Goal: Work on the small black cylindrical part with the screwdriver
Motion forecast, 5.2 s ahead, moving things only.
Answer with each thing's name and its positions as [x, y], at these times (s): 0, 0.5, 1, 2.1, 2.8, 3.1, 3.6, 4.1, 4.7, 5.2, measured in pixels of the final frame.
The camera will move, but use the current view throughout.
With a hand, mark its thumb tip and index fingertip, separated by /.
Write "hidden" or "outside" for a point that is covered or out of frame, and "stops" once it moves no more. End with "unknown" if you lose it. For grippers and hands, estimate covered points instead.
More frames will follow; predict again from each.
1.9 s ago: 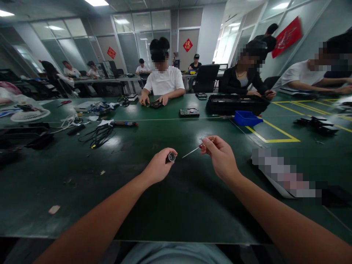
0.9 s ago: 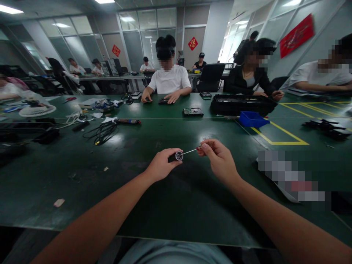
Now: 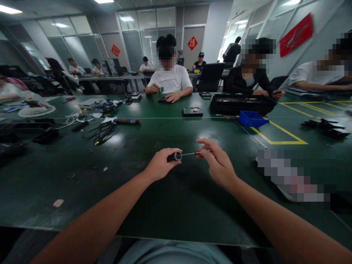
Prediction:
small red-handled screwdriver: [196, 153] [196, 149] [198, 149] [195, 154] [197, 154] [196, 155] [196, 151] [196, 150] [194, 150] [190, 148]
right hand: [202, 149]/[195, 144] [203, 143]/[200, 145] [206, 142]/[201, 145] [199, 148]/[194, 152] [198, 151]/[194, 145] [200, 148]/[196, 145] [202, 141]/[200, 146] [202, 145]/[198, 146] [194, 148]/[194, 148] [190, 141]/[191, 148]

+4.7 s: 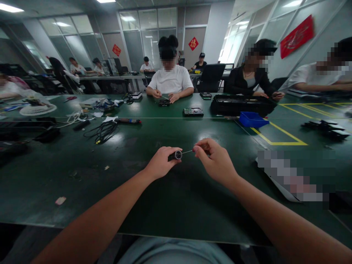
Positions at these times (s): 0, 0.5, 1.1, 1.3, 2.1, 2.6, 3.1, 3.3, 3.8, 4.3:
right hand: [194, 148]/[194, 148] [191, 140]/[191, 148] [198, 143]/[195, 142] [199, 143]/[197, 142] [202, 138]/[199, 143] [198, 141]/[197, 146] [194, 146]/[191, 150] [196, 145]/[191, 144] [197, 145]/[192, 147] [201, 138]/[197, 144]

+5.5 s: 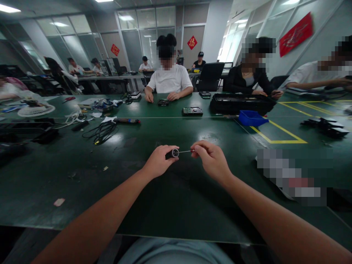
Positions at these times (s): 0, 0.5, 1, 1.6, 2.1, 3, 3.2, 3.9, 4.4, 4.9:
right hand: [194, 145]/[191, 151] [195, 145]/[190, 147] [200, 138]/[197, 143] [199, 139]/[196, 143] [193, 144]/[195, 147] [195, 145]/[190, 143] [198, 142]/[191, 144] [195, 145]/[192, 140] [197, 142]/[195, 145] [200, 139]/[198, 144]

